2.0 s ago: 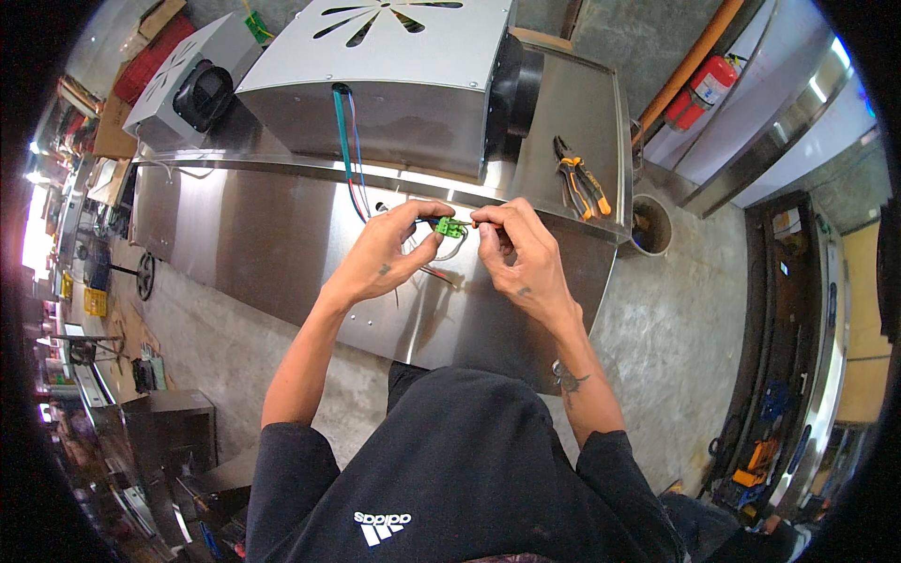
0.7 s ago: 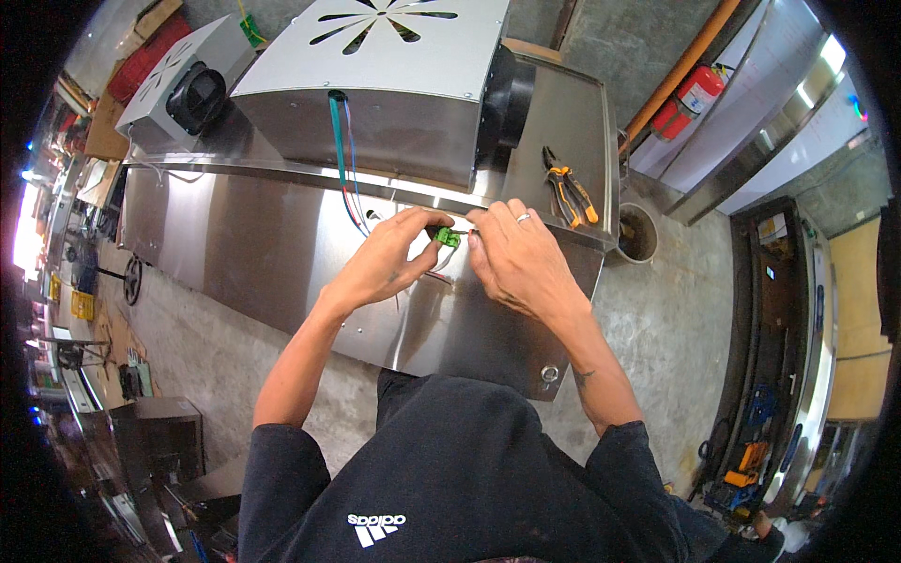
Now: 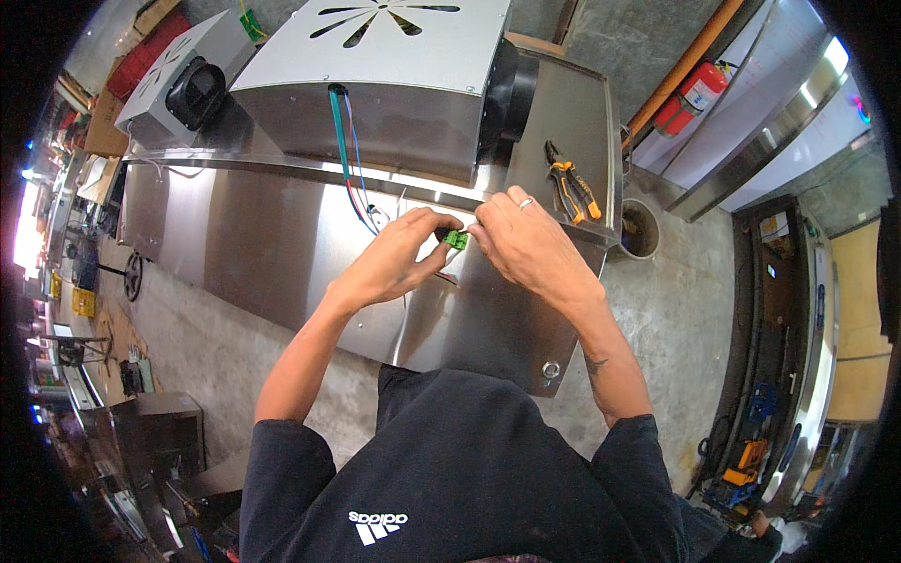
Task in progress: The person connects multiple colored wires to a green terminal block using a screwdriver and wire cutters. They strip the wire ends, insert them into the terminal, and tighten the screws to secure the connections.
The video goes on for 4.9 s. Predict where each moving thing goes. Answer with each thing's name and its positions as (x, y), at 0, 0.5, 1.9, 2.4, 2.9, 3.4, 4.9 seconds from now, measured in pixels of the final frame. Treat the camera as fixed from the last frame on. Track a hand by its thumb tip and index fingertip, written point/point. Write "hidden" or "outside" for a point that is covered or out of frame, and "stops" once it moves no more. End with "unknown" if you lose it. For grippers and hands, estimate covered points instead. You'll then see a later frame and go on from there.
small orange and black screwdriver: (466, 232) (470, 235) (474, 235) (484, 231) (479, 228) (488, 228) hidden
left hand: (445, 247)/(455, 225) (447, 249)/(455, 227) (448, 248)/(458, 225) (449, 245)/(460, 221) (446, 236)/(460, 210) (434, 234)/(446, 206) (446, 253)/(458, 229)
right hand: (473, 234)/(489, 226) (472, 246)/(492, 234) (479, 240)/(501, 235) (490, 244)/(500, 233) (490, 234)/(506, 235) (482, 241)/(489, 223) (474, 240)/(493, 242)

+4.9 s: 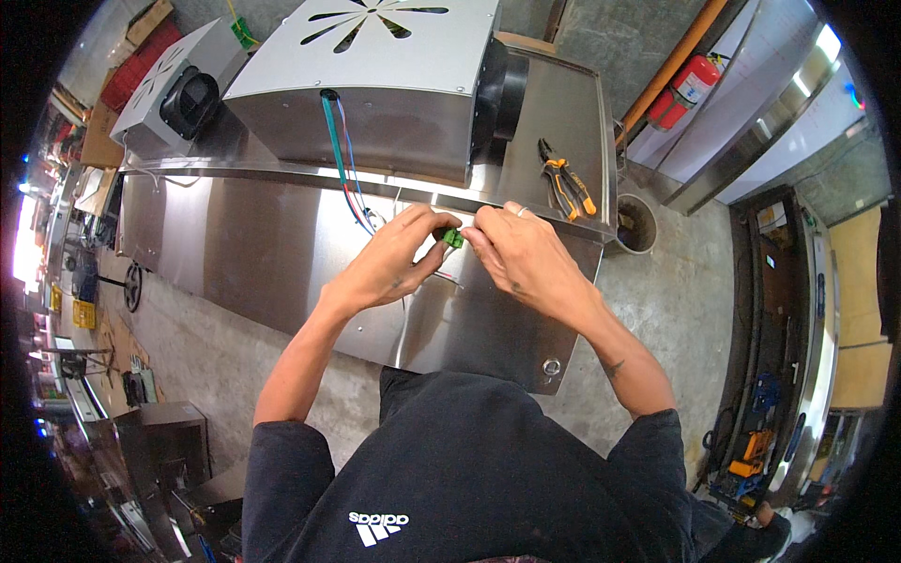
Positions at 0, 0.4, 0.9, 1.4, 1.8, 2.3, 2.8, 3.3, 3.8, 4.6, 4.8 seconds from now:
green terminal block: (452, 238) (451, 229) (457, 236) (461, 235) (463, 238) (464, 239) (467, 241) (467, 232) (450, 261) (431, 294) (432, 297)
small orange and black screwdriver: hidden hidden hidden hidden hidden hidden (478, 239) (478, 233) (463, 266) (445, 297) (445, 301)
bundle of colored wires: (351, 191) (350, 185) (351, 185) (352, 184) (355, 186) (359, 187) (362, 188) (360, 188) (349, 202) (362, 211) (363, 212)
left hand: (442, 248)/(453, 224) (441, 240)/(451, 218) (444, 249)/(458, 223) (447, 249)/(462, 223) (446, 253)/(464, 226) (451, 253)/(468, 228) (449, 258)/(468, 227) (450, 253)/(468, 225) (410, 264)/(422, 230) (410, 267)/(409, 273) (411, 265)/(412, 273)
right hand: (468, 234)/(488, 235) (472, 231)/(492, 229) (477, 243)/(489, 237) (489, 246)/(494, 237) (473, 234)/(486, 241) (486, 252)/(493, 242) (479, 229)/(488, 260) (485, 226)/(482, 255) (432, 266)/(443, 276) (417, 299)/(438, 302) (415, 302)/(436, 302)

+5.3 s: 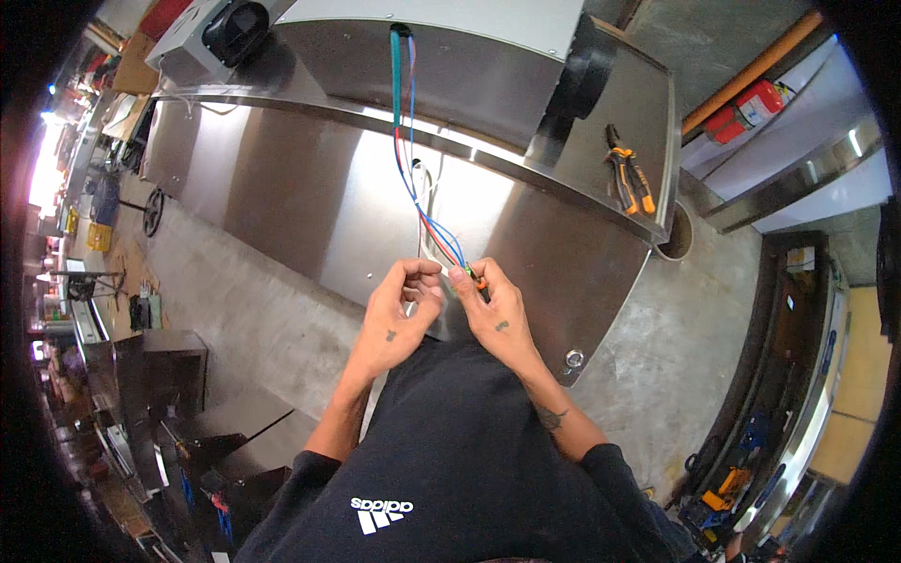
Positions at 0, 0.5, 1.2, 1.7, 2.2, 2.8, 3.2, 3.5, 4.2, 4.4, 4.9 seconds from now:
green terminal block: (466, 270) (441, 293) (440, 296) (435, 297) (438, 293) (438, 296) (438, 295) (442, 296) (440, 294) stops
small orange and black screwdriver: (481, 284) (495, 290) (466, 253) (463, 259) (464, 258) (465, 258) (460, 259) (461, 259) (470, 249) (477, 253) (487, 267)
bundle of colored wires: (412, 183) (410, 188) (411, 181) (406, 181) (411, 179) (410, 176) (412, 177) (413, 178) (426, 176) (426, 176) (437, 176)
left hand: (440, 290)/(436, 269) (446, 304)/(434, 277) (445, 309)/(402, 280) (444, 309)/(393, 275) (444, 305)/(398, 256) (448, 306)/(427, 265) (447, 307)/(435, 272) (449, 306)/(441, 282) (447, 307)/(441, 287) stops
right hand: (453, 272)/(461, 282) (463, 282)/(475, 258) (440, 262)/(436, 253) (433, 273)/(424, 264) (429, 266)/(422, 256) (430, 262)/(424, 256) (431, 268)/(421, 265) (427, 273)/(417, 267) (442, 257)/(444, 261) (448, 255)/(447, 260) (459, 269)/(453, 271)

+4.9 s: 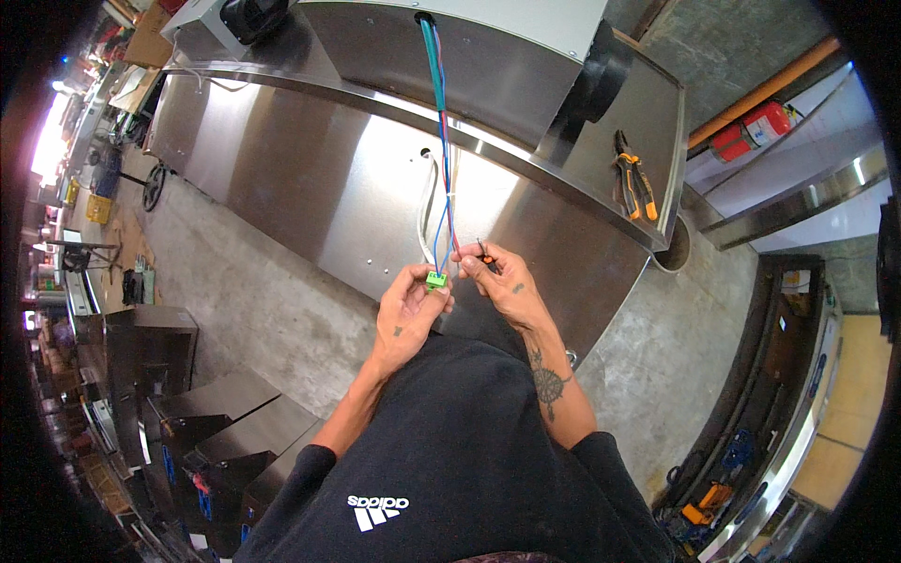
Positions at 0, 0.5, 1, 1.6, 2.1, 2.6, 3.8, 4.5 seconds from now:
green terminal block: (436, 280) (452, 276) (455, 273) (457, 274) (459, 276) (456, 274) (468, 268) (462, 256)
small orange and black screwdriver: (489, 260) (499, 262) (500, 255) (502, 255) (500, 255) (497, 261) (503, 255) (514, 267)
bundle of colored wires: (446, 166) (449, 165) (456, 164) (456, 163) (456, 164) (455, 164) (451, 152) (426, 151)
left hand: (443, 290)/(442, 275) (455, 288)/(449, 269) (459, 285)/(452, 267) (462, 287)/(455, 269) (462, 287)/(457, 271) (459, 284)/(454, 271) (474, 276)/(471, 241) (474, 270)/(466, 231)
right hand: (461, 260)/(454, 262) (466, 263)/(464, 258) (472, 256)/(470, 256) (473, 251)/(470, 251) (475, 250)/(470, 250) (468, 255)/(469, 256) (479, 247)/(471, 252) (505, 265)/(504, 251)

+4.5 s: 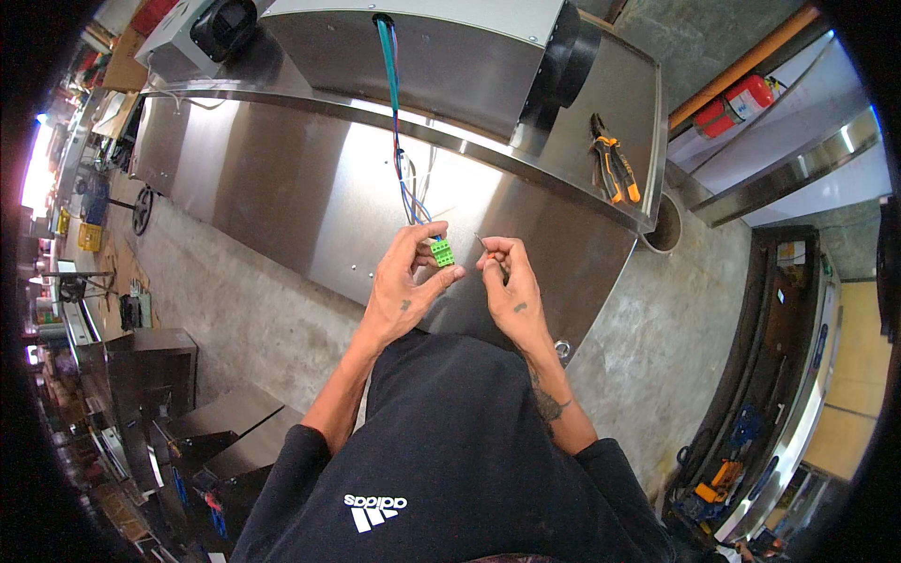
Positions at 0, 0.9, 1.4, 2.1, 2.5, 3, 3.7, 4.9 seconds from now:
small orange and black screwdriver: (497, 260) (467, 257) (470, 263) (471, 266) (465, 262) (463, 264) (471, 269) (467, 271)
bundle of colored wires: (398, 152) (394, 160) (393, 162) (393, 163) (387, 163) stops
left hand: (455, 267)/(445, 228) (455, 271)/(450, 240) (456, 277)/(456, 249) stops
right hand: (487, 259)/(485, 245) (475, 276)/(473, 255) (476, 278)/(478, 259) (473, 271)/(485, 268) (476, 267)/(484, 262) (472, 271)/(487, 265) (473, 273)/(482, 271) (470, 277)/(483, 279)

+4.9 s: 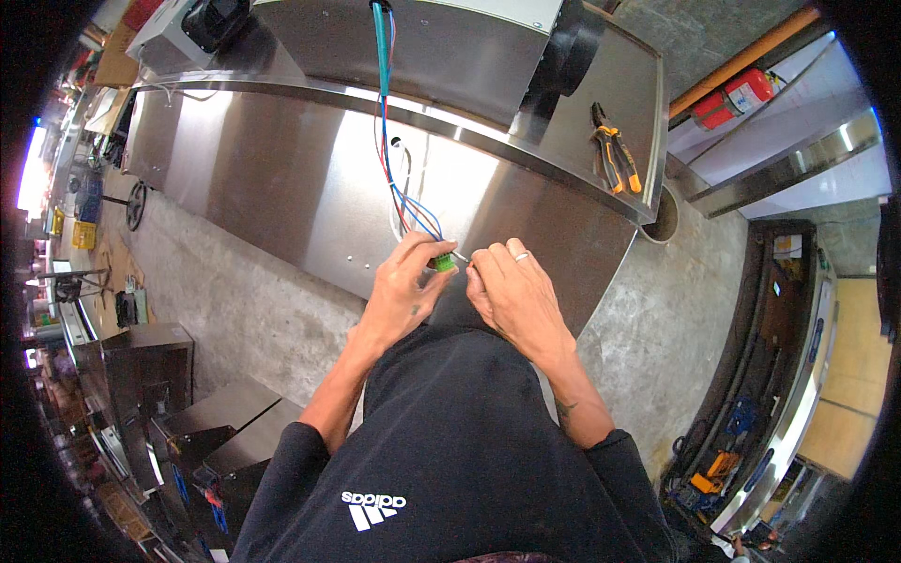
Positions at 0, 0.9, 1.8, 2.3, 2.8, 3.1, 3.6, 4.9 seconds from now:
green terminal block: (442, 262) (445, 270) (452, 279) (441, 278) (441, 281) (449, 267) (462, 259) (455, 253)
small orange and black screwdriver: (467, 262) (468, 264) (472, 247) (475, 235) (467, 233) (483, 249) (491, 258) (487, 263)
bundle of colored wires: (384, 158) (395, 155) (410, 159) (398, 154) (410, 157) (397, 155) (414, 162) (395, 157)
left hand: (452, 273)/(453, 246) (449, 280)/(456, 251) (453, 284)/(464, 256) (447, 288)/(453, 260) (446, 292)/(455, 264) (451, 283)/(439, 251) (432, 235)/(425, 216) (430, 236)/(430, 227)
right hand: (471, 268)/(484, 270) (474, 260)/(479, 286) (472, 268)/(470, 288) (453, 235)/(446, 239) (454, 236)/(444, 241) (455, 249)/(451, 246) (469, 254)/(460, 254) (453, 259)/(456, 251)

